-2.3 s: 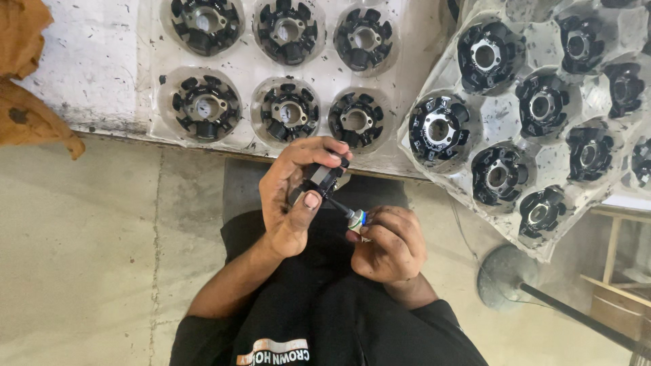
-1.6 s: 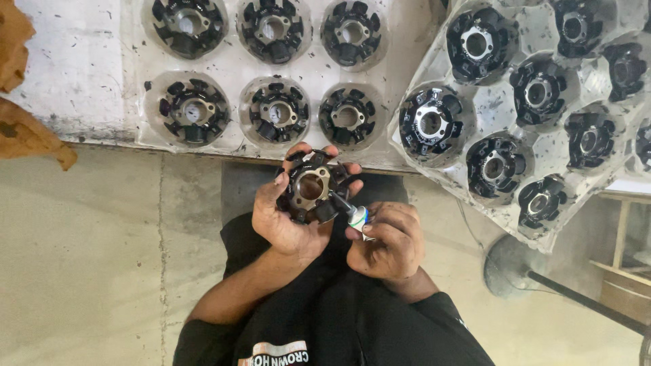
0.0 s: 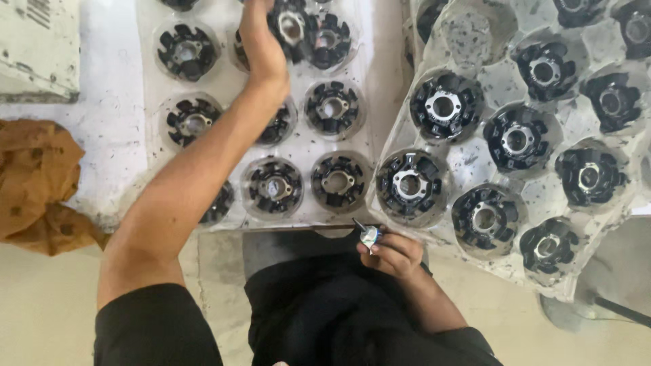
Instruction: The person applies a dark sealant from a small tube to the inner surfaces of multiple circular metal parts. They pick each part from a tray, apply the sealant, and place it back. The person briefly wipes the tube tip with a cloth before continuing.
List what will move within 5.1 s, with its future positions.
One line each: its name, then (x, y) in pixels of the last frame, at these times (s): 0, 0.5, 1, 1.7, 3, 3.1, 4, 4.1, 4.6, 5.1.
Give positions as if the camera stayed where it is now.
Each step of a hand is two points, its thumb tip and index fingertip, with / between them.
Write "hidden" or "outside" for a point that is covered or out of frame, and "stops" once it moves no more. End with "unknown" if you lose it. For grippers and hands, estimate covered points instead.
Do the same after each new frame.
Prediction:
small sealant tube with nozzle: (369, 236) (354, 273) (345, 248) outside (378, 37) (364, 39) (371, 205) (361, 212) (320, 222) (349, 212)
clear plastic tray of stators: (524, 132) (524, 132) (524, 132) (514, 116) (258, 88) (255, 84) (215, 142) stops
black circular stator with metal hub: (410, 185) (410, 185) (410, 185) (410, 185) (410, 185) (410, 185) (174, 203) (175, 204) (165, 197) (171, 228)
right hand: (359, 244)/(374, 246) (356, 277)/(365, 283) (342, 253)/(353, 257) outside (394, 41)/(386, 37) (378, 41)/(371, 37) (364, 215)/(383, 202) (359, 225)/(378, 212) (315, 220)/(330, 227) (341, 220)/(363, 217)

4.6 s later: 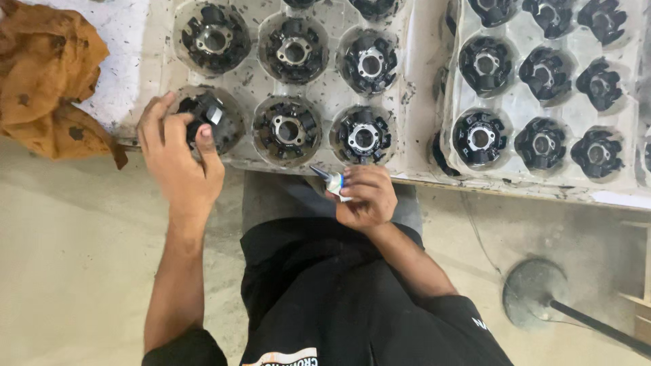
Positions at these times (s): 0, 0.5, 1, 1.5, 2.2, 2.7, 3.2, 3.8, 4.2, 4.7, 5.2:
small sealant tube with nozzle: (336, 184) (367, 177) (350, 217) (358, 229) (357, 225) (362, 227) (363, 228) (359, 229) (361, 227) (389, 210) (402, 214)
black circular stator with metal hub: (202, 120) (213, 145) (266, 171) (315, 191) (319, 191) (300, 184) (310, 187) (311, 188) (308, 188) (180, 93) (203, 104)
left hand: (210, 123)/(194, 118) (226, 178)/(212, 155) (247, 203)/(255, 145) (310, 214)/(325, 174) (323, 208)/(335, 171) (273, 188)/(297, 156) (281, 179)/(310, 153) (283, 180)/(313, 157) (276, 176)/(308, 154) (129, 67)/(157, 57) (202, 60)/(200, 51)
right hand: (330, 183)/(347, 189) (357, 185)/(380, 183) (344, 224)/(366, 222) (358, 233)/(374, 235) (364, 232)/(371, 228) (359, 229)/(375, 233) (361, 226)/(373, 235) (365, 229)/(370, 233) (365, 231)/(377, 232) (382, 220)/(405, 211) (397, 225)/(410, 210)

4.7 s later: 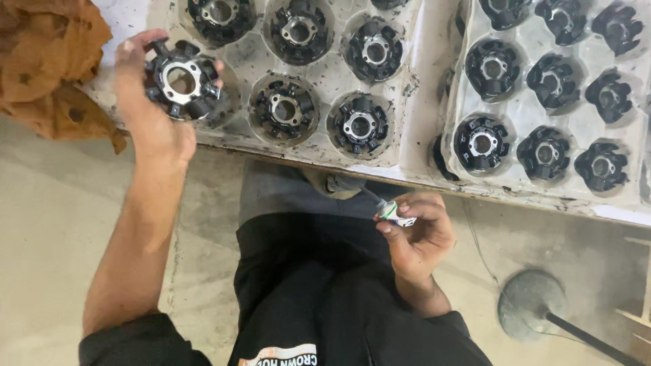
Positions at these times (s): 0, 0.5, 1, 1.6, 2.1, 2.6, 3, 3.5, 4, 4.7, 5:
small sealant tube with nozzle: (389, 211) (401, 216) (389, 200) (358, 214) (351, 221) (353, 223) (352, 225) (359, 225) (360, 227) (370, 228) (350, 228)
black circular stator with metal hub: (182, 80) (206, 96) stops
black circular stator with metal hub: (220, 12) (220, 12) (233, 25) (271, 139) (305, 175) (304, 175) (297, 173) (310, 183) (314, 185) (218, 83) (219, 62)
left hand: (134, 50)/(163, 42) (208, 48)/(207, 39) (239, 51)/(221, 39) (264, 180)/(266, 108) (311, 209)/(321, 165) (315, 206)/(326, 165) (274, 185)/(297, 150) (282, 181)/(310, 150) (285, 178)/(316, 152) (168, 69)/(208, 53) unknown
right hand: (381, 221)/(404, 213) (395, 227)/(409, 213) (384, 207)/(401, 202) (351, 217)/(371, 215) (352, 224)/(365, 223) (354, 226)/(368, 223) (349, 226)/(363, 227) (356, 226)/(373, 229) (354, 230)/(375, 229) (364, 234)/(385, 232) (344, 237)/(364, 231)

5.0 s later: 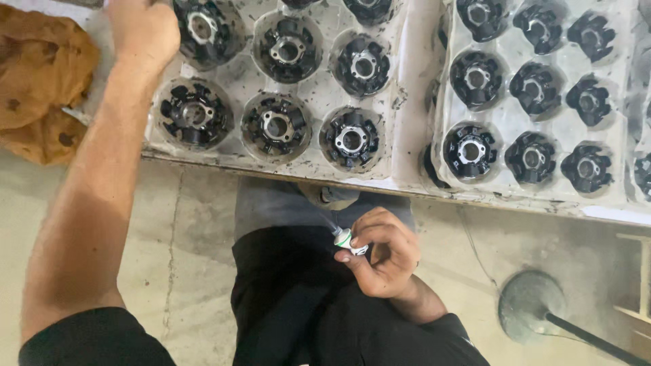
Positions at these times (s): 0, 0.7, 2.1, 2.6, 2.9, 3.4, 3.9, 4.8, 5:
small sealant tube with nozzle: (345, 239) (354, 238) (325, 217) (373, 209) (366, 209) (356, 228) (348, 241) stops
black circular stator with metal hub: (208, 84) (208, 44) stops
black circular stator with metal hub: (276, 126) (276, 126) (276, 126) (276, 126) (274, 131) (239, 176) (299, 202) (304, 196) (300, 195)
right hand: (339, 248)/(359, 241) (355, 250)/(368, 235) (328, 221)/(341, 211) (373, 221)/(386, 214) (363, 218)/(383, 213) (350, 232)/(371, 229) (351, 242)/(363, 245) stops

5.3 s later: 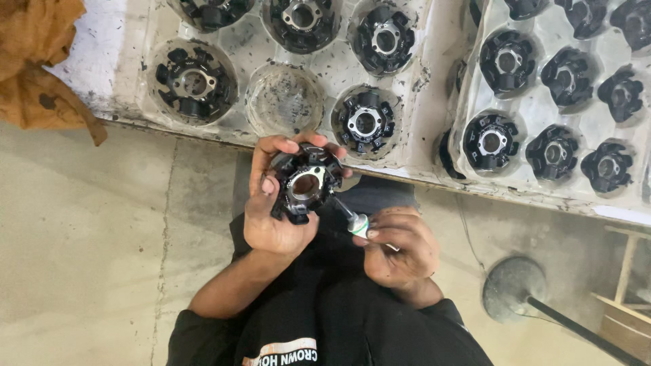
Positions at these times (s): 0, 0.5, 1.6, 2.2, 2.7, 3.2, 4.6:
small sealant tube with nozzle: (360, 226) (364, 230) (360, 233) (394, 220) (387, 212) (398, 200) (382, 246)
black circular stator with metal hub: (304, 184) (310, 183) (313, 190) (295, 110) (290, 103) stops
black circular stator with metal hub: (302, 16) (302, 16) (302, 16) (302, 16) (301, 12) (310, 117) (337, 203)
left hand: (271, 183)/(296, 154) (277, 172)/(308, 142) (280, 170)/(315, 148) (284, 88)/(291, 76) (313, 45)/(292, 22) (303, 135)/(293, 118) (342, 227)/(352, 182)
right hand: (362, 227)/(379, 232) (360, 230)/(382, 238) (362, 234)/(376, 237) (388, 221)/(399, 211) (377, 216)/(394, 203) (404, 202)/(399, 191) (371, 250)/(391, 258)

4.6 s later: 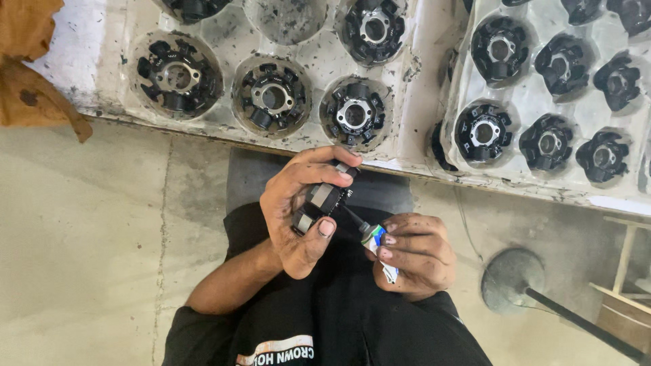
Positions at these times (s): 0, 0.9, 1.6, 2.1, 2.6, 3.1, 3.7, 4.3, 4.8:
small sealant tube with nozzle: (375, 240) (375, 233) (375, 233) (381, 227) (374, 233) (375, 234) (377, 231) (411, 214) (407, 207)
black circular stator with metal hub: (325, 196) (325, 193) (323, 186) (325, 183) (324, 187) (326, 188) (329, 188) (263, 10) (306, 10)
left hand: (332, 221)/(342, 175) (337, 213)/(346, 169) (322, 207)/(335, 166) (287, 176)/(318, 140) (292, 181)/(324, 143) (297, 178)/(330, 144) (297, 170)/(337, 145) outside outside
right hand: (364, 244)/(384, 252) (371, 245)/(391, 241) (373, 240)/(392, 241) (374, 233)/(401, 236) (371, 237)/(394, 242) (377, 243)/(394, 241) (375, 235)/(392, 235) (400, 219)/(425, 223) (398, 208)/(422, 189)

